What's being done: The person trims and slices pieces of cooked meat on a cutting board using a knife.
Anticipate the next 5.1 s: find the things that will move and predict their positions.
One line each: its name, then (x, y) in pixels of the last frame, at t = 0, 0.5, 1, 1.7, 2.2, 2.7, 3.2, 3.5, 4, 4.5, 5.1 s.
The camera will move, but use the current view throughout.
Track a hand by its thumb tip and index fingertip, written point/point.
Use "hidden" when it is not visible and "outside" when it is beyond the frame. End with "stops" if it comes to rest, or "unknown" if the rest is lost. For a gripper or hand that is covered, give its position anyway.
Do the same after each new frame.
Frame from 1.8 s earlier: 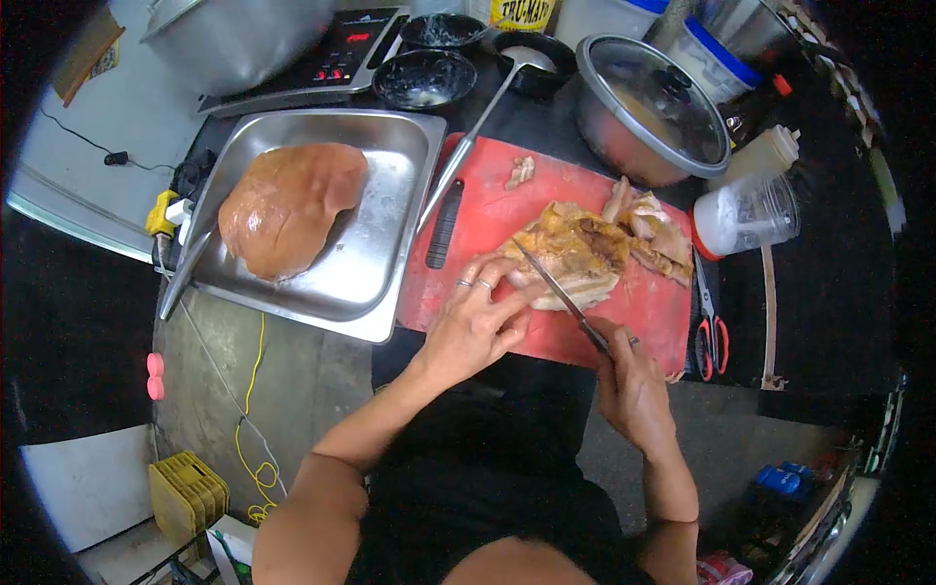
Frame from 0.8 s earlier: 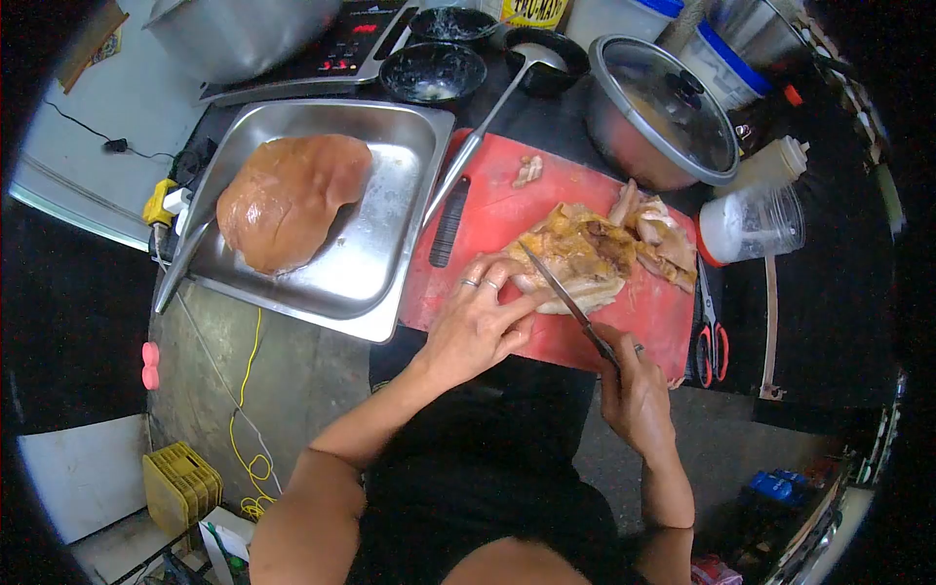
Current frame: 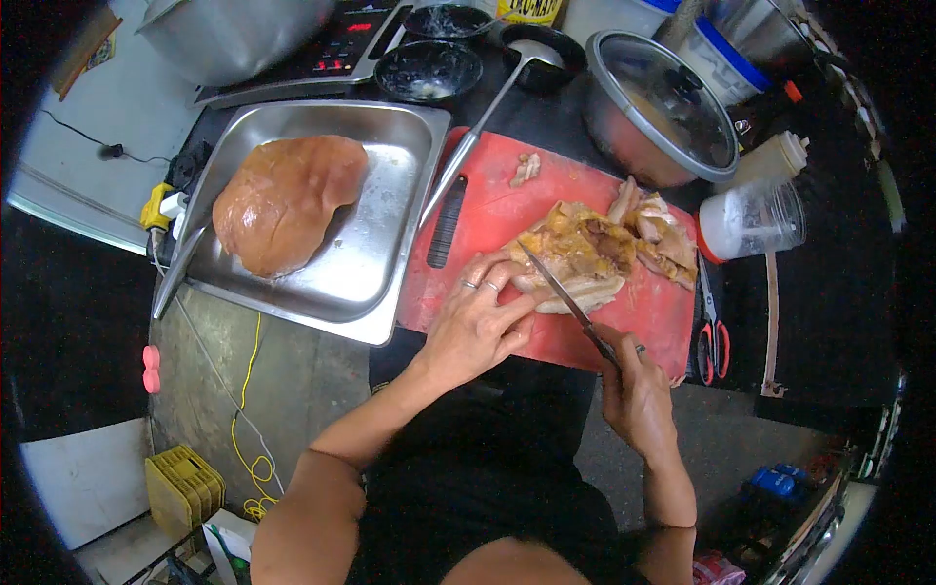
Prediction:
kitchen knife with dark handle: (573, 306) (574, 309) (561, 295) (572, 308) (576, 315) (567, 313) (599, 358) (641, 406) (659, 405) (657, 395) (657, 394)
small strip of cooked meat: hidden hidden hidden hidden hidden hidden (551, 309) (550, 309) (536, 312) (539, 326) (532, 331)
left hand: (525, 318)/(538, 295) (525, 322)/(544, 296) (524, 325)/(539, 298) (528, 317)/(542, 290) (532, 320)/(545, 291) (526, 322)/(537, 288) (535, 325)/(548, 297) (541, 328)/(551, 300) (523, 328)/(525, 306) (529, 344)/(538, 320) (520, 339)/(523, 329)
right hand: (615, 366)/(604, 329) (616, 366)/(605, 332) (601, 350)/(587, 314) (612, 367)/(598, 328) (603, 371)/(596, 332) (584, 369)/(580, 320) (616, 429)/(624, 394) (640, 451)/(651, 419) (652, 448)/(668, 417) (649, 440)/(665, 406) (646, 439)/(666, 406)

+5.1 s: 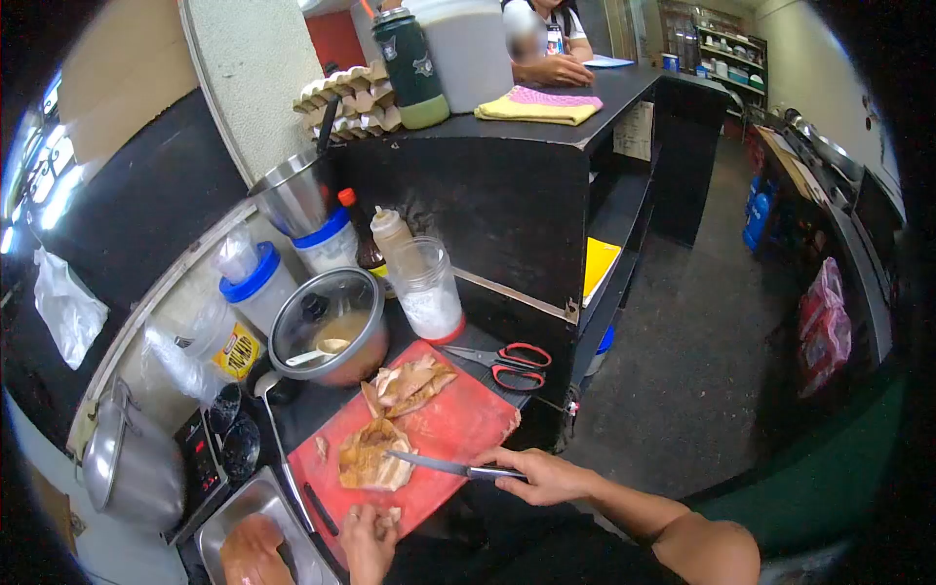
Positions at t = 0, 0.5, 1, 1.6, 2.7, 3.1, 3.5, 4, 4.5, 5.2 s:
kitchen knife with dark handle: (458, 468) (450, 460) (440, 416) (368, 425) (367, 412) (367, 397) (347, 433) (353, 416) (357, 425) (364, 421)
small strip of cooked meat: (388, 515) (366, 476) (360, 425) (345, 431) (341, 432) (341, 426) (350, 438) (352, 434) stops
left hand: (389, 524)/(380, 520) (380, 492)/(371, 487) (368, 434)/(354, 429) (346, 430)/(336, 425) (328, 424)/(334, 407) (334, 424)/(334, 402) (343, 424)/(348, 406) (354, 435)/(342, 401) (359, 435)/(344, 402) (361, 435)/(354, 408)
right hand: (499, 485)/(475, 463) (489, 478)/(470, 455) (458, 458)/(449, 432) (389, 457)/(379, 439) (388, 436)/(378, 418) (394, 422)/(383, 404) (368, 436)/(346, 415) (373, 424)/(350, 405) (377, 430)/(351, 414) (385, 432)/(360, 412)

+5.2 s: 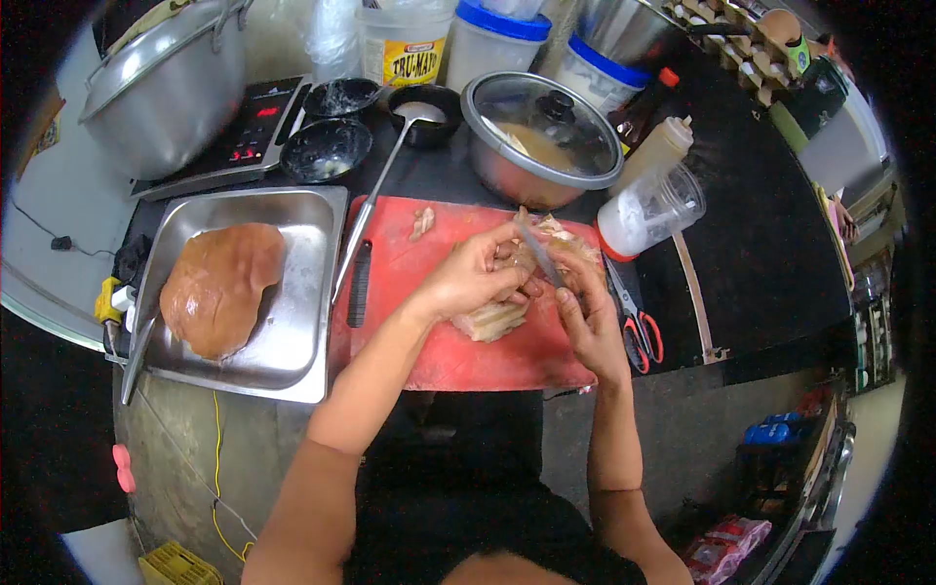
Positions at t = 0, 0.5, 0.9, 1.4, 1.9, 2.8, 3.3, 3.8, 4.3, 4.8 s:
kitchen knife with dark handle: (547, 263) (538, 263) (539, 272) (559, 256) (537, 268) (549, 273) (569, 253) (541, 270) (544, 286) (567, 270)
right hand: (558, 294)/(555, 252) (554, 289)/(547, 251) (552, 293)/(549, 251) (566, 287)/(563, 251) (552, 292)/(546, 256) (559, 296)/(556, 259) (571, 285)/(571, 250) (553, 295)/(550, 261) (555, 304)/(549, 263) (576, 296)/(577, 257)

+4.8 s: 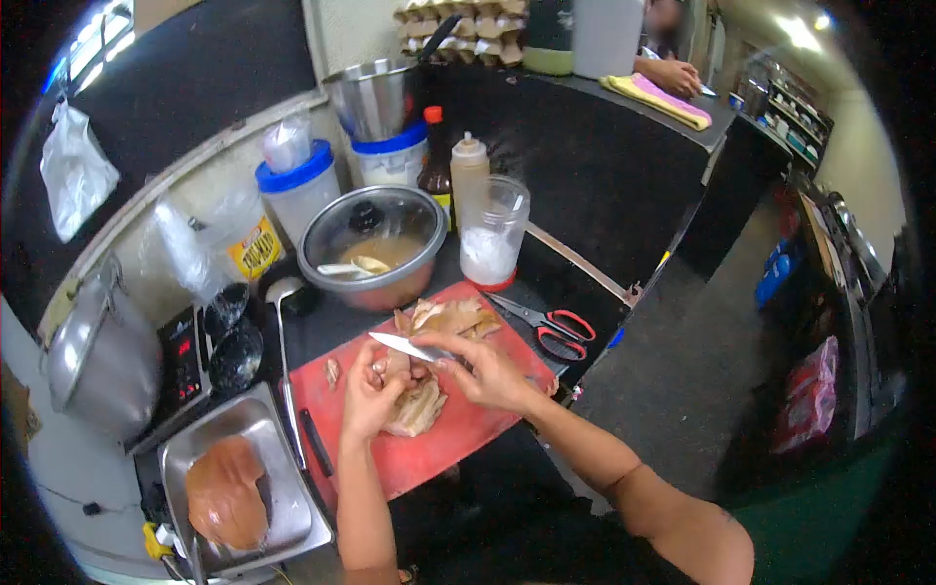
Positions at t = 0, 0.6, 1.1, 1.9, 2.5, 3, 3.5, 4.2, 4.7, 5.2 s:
kitchen knife with dark handle: (420, 351) (430, 358) (416, 368) (443, 372) (439, 375) (425, 376) (422, 379) (423, 381) (433, 355) (419, 383)
left hand: (407, 373)/(394, 339) (403, 362)/(388, 332) (399, 360)/(395, 337) (385, 355)/(388, 354) (405, 368)/(404, 360) (415, 385)/(408, 361) (414, 390)/(412, 367) (417, 393)/(415, 371) stops
right hand: (442, 363)/(419, 337) (449, 374)/(428, 342) (436, 380)/(412, 344) (456, 384)/(442, 336) (451, 388)/(437, 345) (446, 390)/(429, 354) (441, 392)/(422, 364) (442, 390)/(418, 363) (449, 371)/(432, 349) (441, 390)/(415, 367)

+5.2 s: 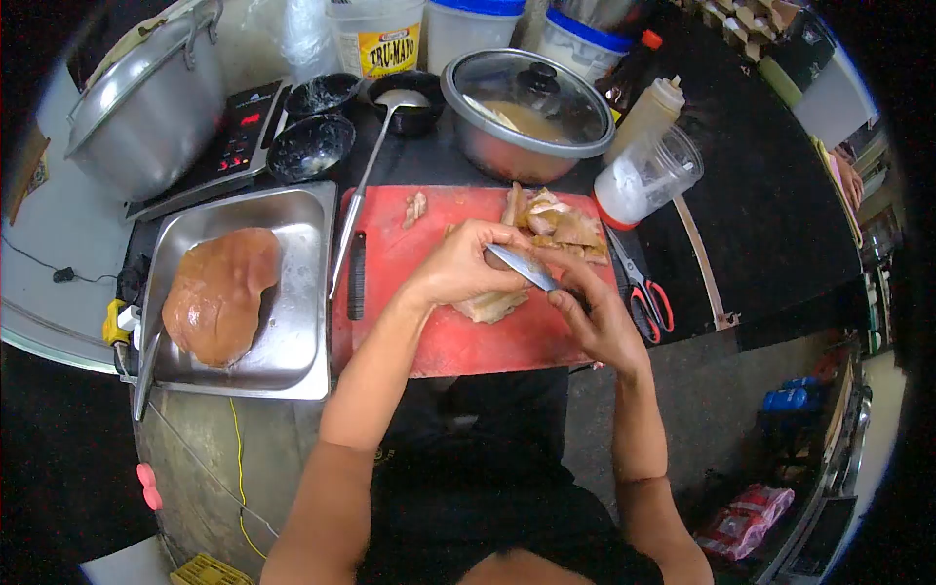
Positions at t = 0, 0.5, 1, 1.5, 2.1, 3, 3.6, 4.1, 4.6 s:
kitchen knife with dark handle: (534, 273) (559, 260) (548, 260) (544, 273) (551, 275) (537, 281) (533, 280) (545, 271) (538, 279)
right hand: (553, 295)/(540, 254) (567, 284)/(561, 250) (563, 283)/(556, 252) (557, 297)/(551, 261) (562, 301)/(558, 258) (554, 305)/(544, 268) (550, 302)/(542, 257) stops

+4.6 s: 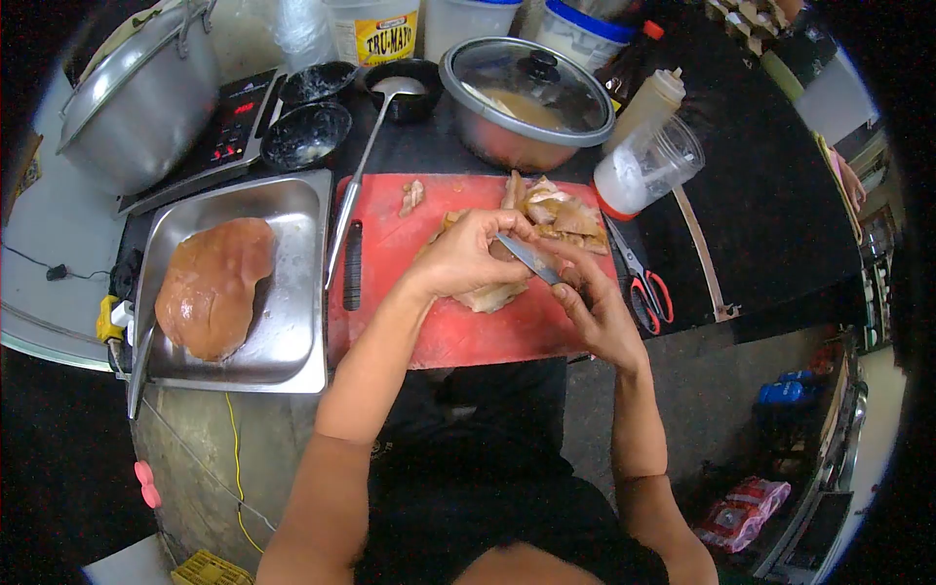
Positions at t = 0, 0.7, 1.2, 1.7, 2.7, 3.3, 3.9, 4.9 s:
kitchen knife with dark handle: (540, 268) (548, 270) (569, 262) (556, 266) (560, 260) (543, 257) (554, 258) (659, 331)
small strip of cooked meat: (509, 252) (512, 248) (522, 245) (515, 245) (520, 233) (521, 235) (530, 239) (562, 199)
left hand: (530, 273)/(535, 248) (528, 270)/(532, 249) (532, 260)/(530, 240) (540, 260)/(532, 235) (528, 233)/(535, 208) (530, 244)/(539, 221) (530, 245)/(536, 227) (555, 195)/(556, 183)
right hand: (555, 289)/(547, 243) (565, 291)/(560, 255) (575, 292)/(576, 252) (567, 290)/(566, 254) (564, 295)/(571, 255) (553, 281)/(553, 244) (559, 281)/(563, 244) (656, 352)/(675, 317)

